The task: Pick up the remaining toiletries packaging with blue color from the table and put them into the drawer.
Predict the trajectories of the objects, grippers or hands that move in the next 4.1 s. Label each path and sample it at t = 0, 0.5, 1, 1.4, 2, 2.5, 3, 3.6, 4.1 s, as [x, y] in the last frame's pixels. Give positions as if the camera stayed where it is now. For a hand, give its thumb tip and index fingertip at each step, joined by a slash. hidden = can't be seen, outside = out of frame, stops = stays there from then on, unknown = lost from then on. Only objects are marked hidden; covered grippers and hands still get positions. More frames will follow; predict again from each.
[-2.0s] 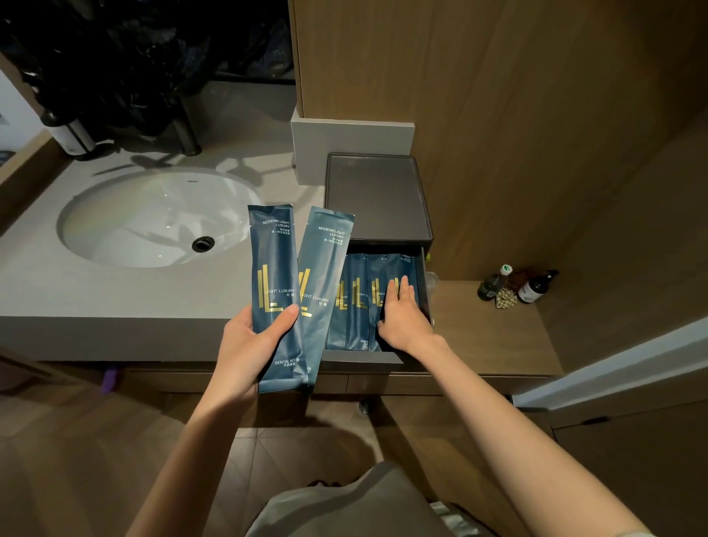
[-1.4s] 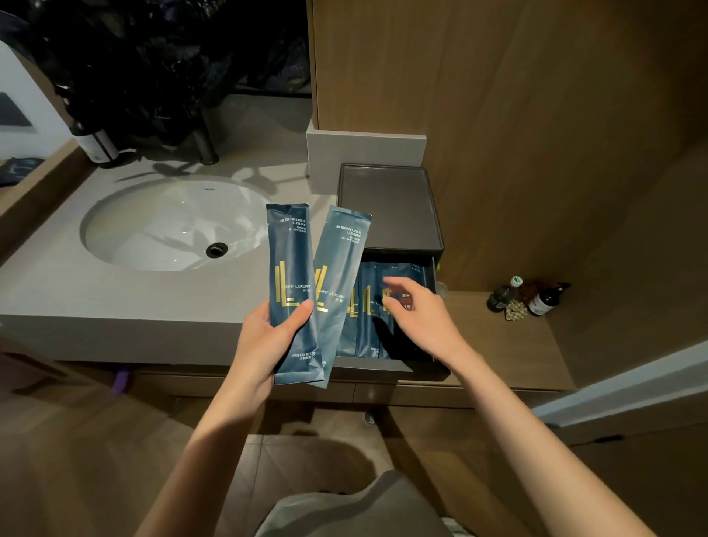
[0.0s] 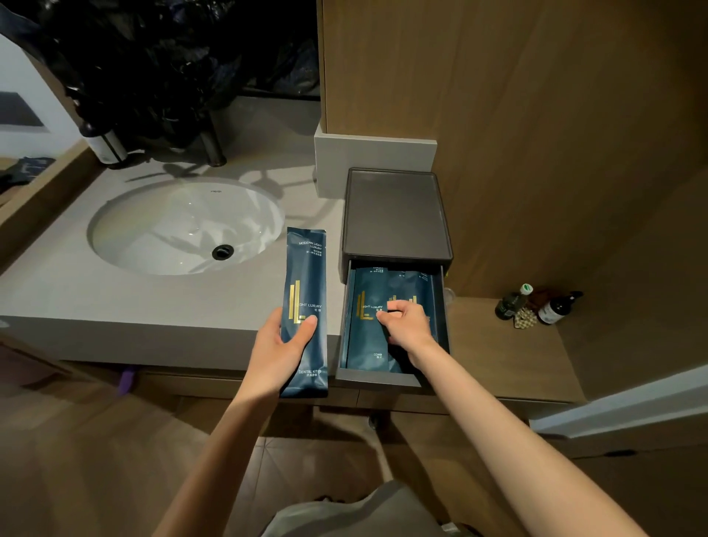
long dark blue toiletry packet: [305, 311] [308, 314] [314, 314] [343, 317] [423, 343] [402, 328] [387, 319] stops
left hand: [314, 317]/[312, 308] [316, 317]/[314, 308] [321, 318]/[321, 309] [329, 314]/[345, 323] [371, 311]/[346, 276] [379, 330]/[352, 287] [372, 328]/[356, 284] [368, 330]/[354, 285] [360, 322]/[354, 279]
right hand: [376, 311]/[382, 306] [377, 329]/[380, 287] [369, 352]/[372, 302] [384, 312]/[376, 305] [436, 329]/[427, 339] [415, 309]/[415, 326] [401, 302]/[398, 308] [381, 345]/[381, 289] [374, 359]/[373, 292]

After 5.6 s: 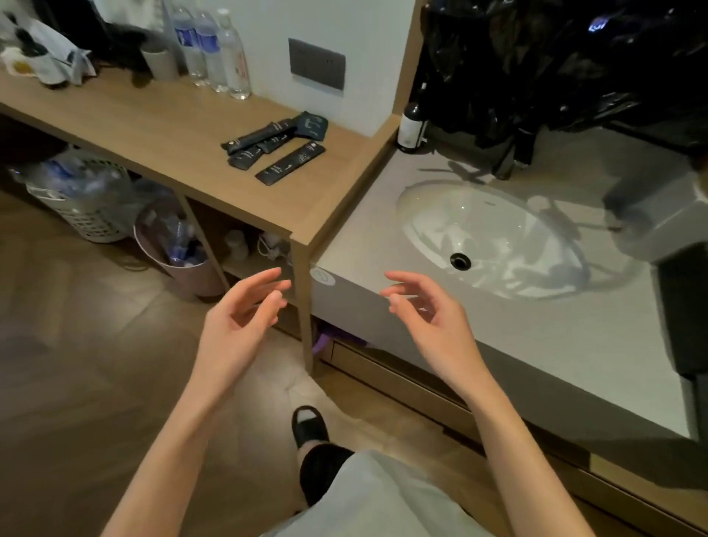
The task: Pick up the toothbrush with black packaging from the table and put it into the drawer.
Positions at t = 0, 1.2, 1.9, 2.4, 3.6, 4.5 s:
black toothbrush packet: [291, 163] [291, 163] [290, 161] [290, 164] [255, 89] [221, 222]
black toothbrush packet: [259, 151] [259, 151] [256, 153] [256, 152] [230, 80] [214, 206]
black toothbrush packet: [259, 135] [259, 135] [263, 132] [261, 132] [213, 68] [216, 172]
left hand: [279, 293]/[282, 265] [208, 126]/[210, 120] [254, 151]/[248, 127] [252, 152]/[246, 131] [205, 84]/[210, 71] [168, 197]/[218, 164]
right hand: [392, 295]/[383, 276] [238, 122]/[248, 117] [268, 159]/[296, 156] [271, 163]/[301, 157] [236, 90]/[243, 90] [184, 218]/[203, 216]

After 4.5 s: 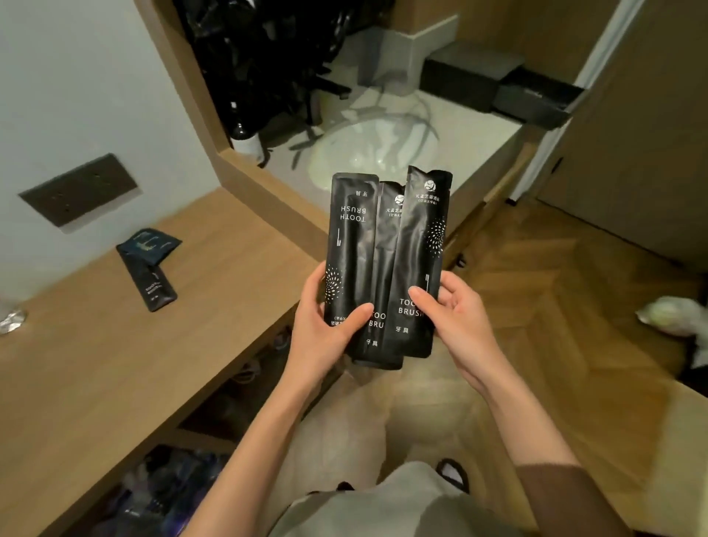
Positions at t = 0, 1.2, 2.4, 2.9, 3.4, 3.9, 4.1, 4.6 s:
black toothbrush packet: [420, 261] [706, 38] [622, 32] [606, 45] [614, 37] [621, 27] stops
black toothbrush packet: [384, 275] [657, 66] [602, 45] [608, 40] [611, 37] [613, 33] [613, 32] [621, 27]
black toothbrush packet: [351, 259] [621, 69] [566, 70] [568, 68] [567, 70] [565, 68] [564, 68] [572, 60]
left hand: [374, 307]/[333, 259] [633, 93]/[611, 68] [573, 85]/[541, 86] [573, 83]/[543, 82] [572, 84]/[544, 82] [570, 83]/[544, 78] [570, 81]/[542, 78] [575, 78]/[560, 71]
right hand: [411, 291]/[409, 275] [663, 85]/[656, 79] [562, 73]/[550, 81] [539, 94]/[537, 97] [549, 103]/[528, 93] [551, 115]/[521, 96] [547, 89]/[528, 86] [568, 66]/[566, 72]

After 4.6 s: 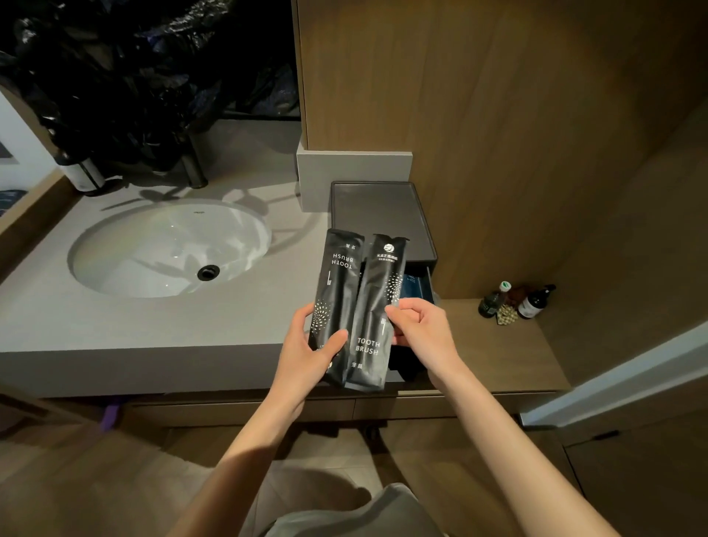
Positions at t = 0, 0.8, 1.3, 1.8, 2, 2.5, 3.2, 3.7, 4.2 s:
black toothbrush packet: [337, 304] [324, 319] [327, 318] [332, 316] [339, 314] [395, 314] [396, 326] [414, 319] [413, 320]
left hand: [347, 334]/[329, 305] [324, 332]/[320, 315] [327, 331]/[324, 315] [333, 328]/[327, 309] [338, 325]/[333, 307] [386, 325]/[388, 327] [392, 323]/[385, 321] [403, 314]/[396, 311] [410, 339]/[409, 293]
right hand: [387, 309]/[385, 314] [398, 311]/[395, 314] [396, 307]/[400, 289] [370, 353]/[373, 297] [371, 351]/[375, 298] [407, 301]/[410, 297] [439, 334]/[443, 316] [438, 334]/[439, 321] [438, 334]/[439, 320]

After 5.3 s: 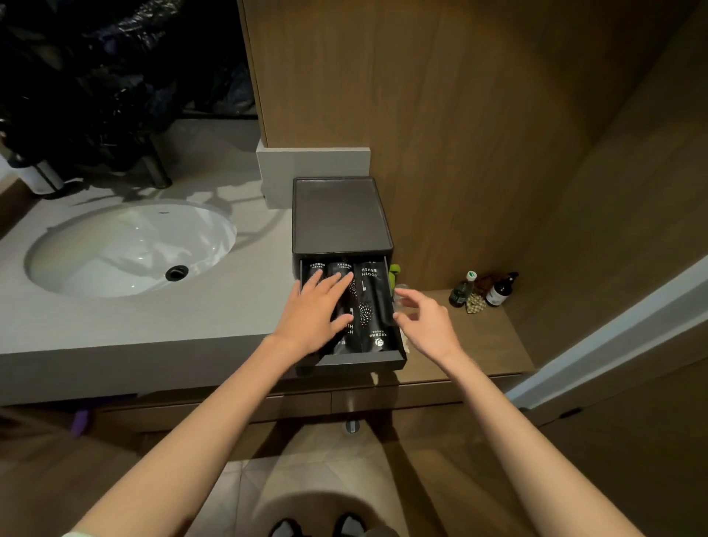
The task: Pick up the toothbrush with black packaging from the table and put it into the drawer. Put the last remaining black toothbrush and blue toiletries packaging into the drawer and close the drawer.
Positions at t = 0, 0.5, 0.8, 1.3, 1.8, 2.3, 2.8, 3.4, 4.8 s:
left hand: [353, 311]/[350, 266] [95, 377]/[98, 348] outside outside outside outside outside outside outside
right hand: [395, 313]/[395, 287] [244, 344]/[247, 315] [9, 435]/[22, 405] outside outside outside outside outside outside

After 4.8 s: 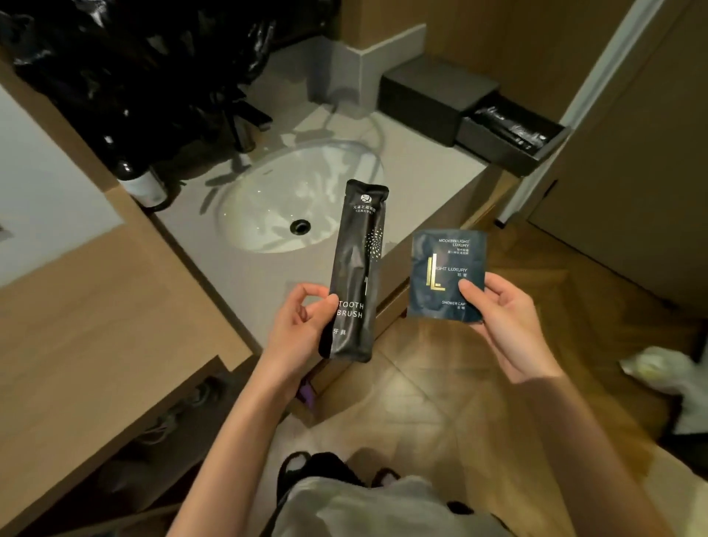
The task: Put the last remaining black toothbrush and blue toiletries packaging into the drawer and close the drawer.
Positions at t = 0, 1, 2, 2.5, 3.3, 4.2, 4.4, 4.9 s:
black toothbrush packet: [357, 271] [491, 90] [441, 84] stops
small square blue sachet: [447, 276] [568, 83] [472, 74] stops
left hand: [336, 295]/[335, 296] [491, 98]/[494, 96] [441, 91]/[434, 93] [481, 101]/[461, 96] [492, 138]/[459, 134] [495, 133]/[455, 138] [490, 139]/[452, 140] [491, 138]/[453, 139]
right hand: [463, 279]/[459, 267] [582, 79]/[572, 79] [482, 70]/[474, 57] [518, 80]/[506, 77] [512, 134]/[493, 116] [521, 129]/[503, 112] [519, 130]/[506, 108] [518, 127]/[501, 117]

